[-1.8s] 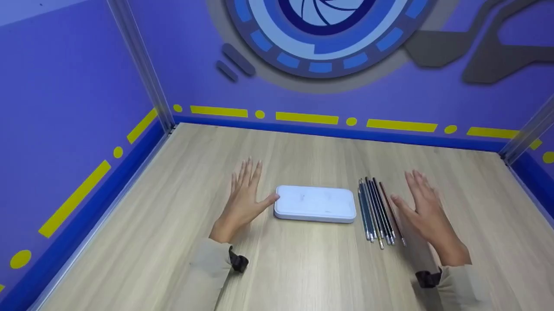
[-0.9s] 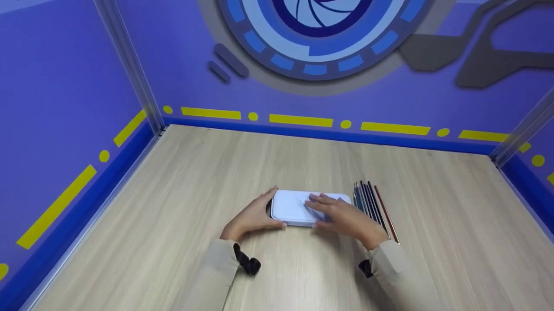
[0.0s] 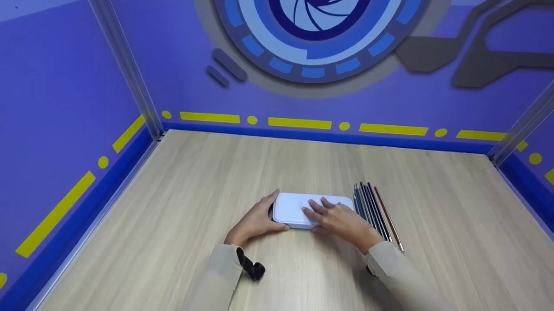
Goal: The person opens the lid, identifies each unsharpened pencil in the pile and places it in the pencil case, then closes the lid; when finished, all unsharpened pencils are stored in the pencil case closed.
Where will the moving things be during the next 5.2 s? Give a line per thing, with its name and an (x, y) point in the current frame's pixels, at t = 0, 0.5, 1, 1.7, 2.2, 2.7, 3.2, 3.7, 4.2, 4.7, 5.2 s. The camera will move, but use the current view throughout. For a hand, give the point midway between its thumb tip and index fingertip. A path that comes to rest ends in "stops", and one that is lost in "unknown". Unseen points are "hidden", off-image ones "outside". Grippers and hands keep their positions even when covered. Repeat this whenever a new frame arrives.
white plastic pencil case: (312, 211) (313, 211) (311, 211) (315, 212) (315, 211) (317, 208) (318, 204) (316, 198) stops
right hand: (311, 221) (316, 218) (316, 220) (333, 205) (347, 196) (352, 189) (360, 175) (363, 168) (358, 165) stops

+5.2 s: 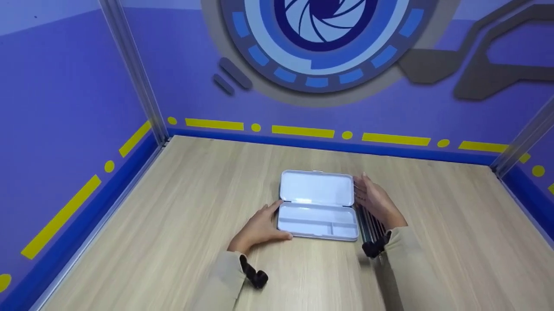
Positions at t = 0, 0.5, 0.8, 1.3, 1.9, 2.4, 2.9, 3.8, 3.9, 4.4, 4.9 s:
red pencil: hidden hidden (392, 228) (392, 228) (392, 228) (392, 228) (393, 226) (394, 220) (393, 217) (382, 204) (361, 196)
right hand: (361, 179) (370, 182) (381, 189) (389, 210) (392, 228) (392, 231) (393, 228) (395, 222) (394, 219) (383, 207) (367, 202)

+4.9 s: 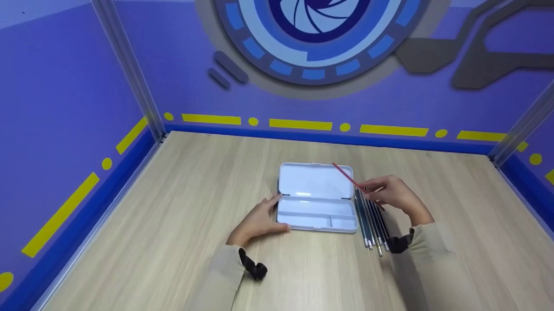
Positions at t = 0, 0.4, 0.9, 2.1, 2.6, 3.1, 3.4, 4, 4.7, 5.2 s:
red pencil: (359, 187) (335, 190) (320, 198) (315, 205) stops
right hand: (365, 193) (342, 197) (327, 204) (324, 205) (334, 203) (353, 198) (366, 199) (382, 213) (385, 218) (386, 218)

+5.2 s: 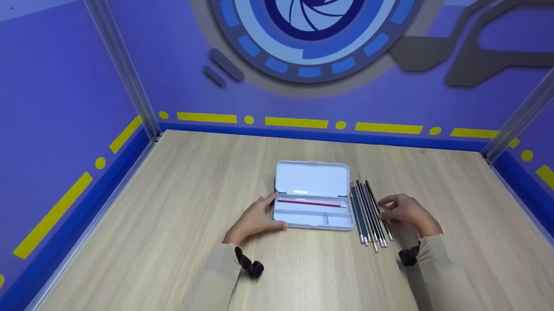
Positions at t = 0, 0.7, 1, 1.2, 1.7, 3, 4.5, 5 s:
black pencil: (379, 210) (384, 210) (384, 208) (383, 206) (379, 197) (349, 189) (316, 199) (314, 203)
right hand: (381, 215) (385, 214) (385, 214) (385, 210) (384, 202) (357, 195) (324, 203) (322, 207)

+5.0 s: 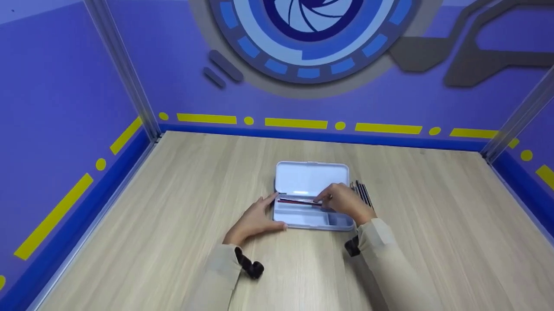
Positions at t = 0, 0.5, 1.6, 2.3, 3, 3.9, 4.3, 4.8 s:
black pencil: (375, 215) (375, 215) (375, 215) (375, 215) (381, 213) (380, 207) (374, 197) (355, 186)
right hand: (322, 207) (325, 204) (371, 205) (375, 215) (379, 214) (381, 209) (375, 198) (359, 191)

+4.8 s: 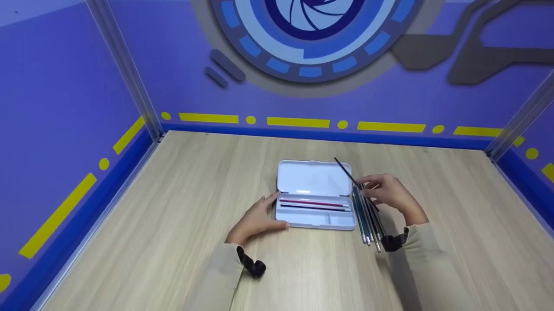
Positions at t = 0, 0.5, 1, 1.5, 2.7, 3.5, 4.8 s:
black pencil: (357, 185) (339, 186) (321, 194) (317, 201) (314, 209) stops
right hand: (362, 190) (341, 190) (326, 197) (320, 203) (352, 196) (377, 210) (380, 212)

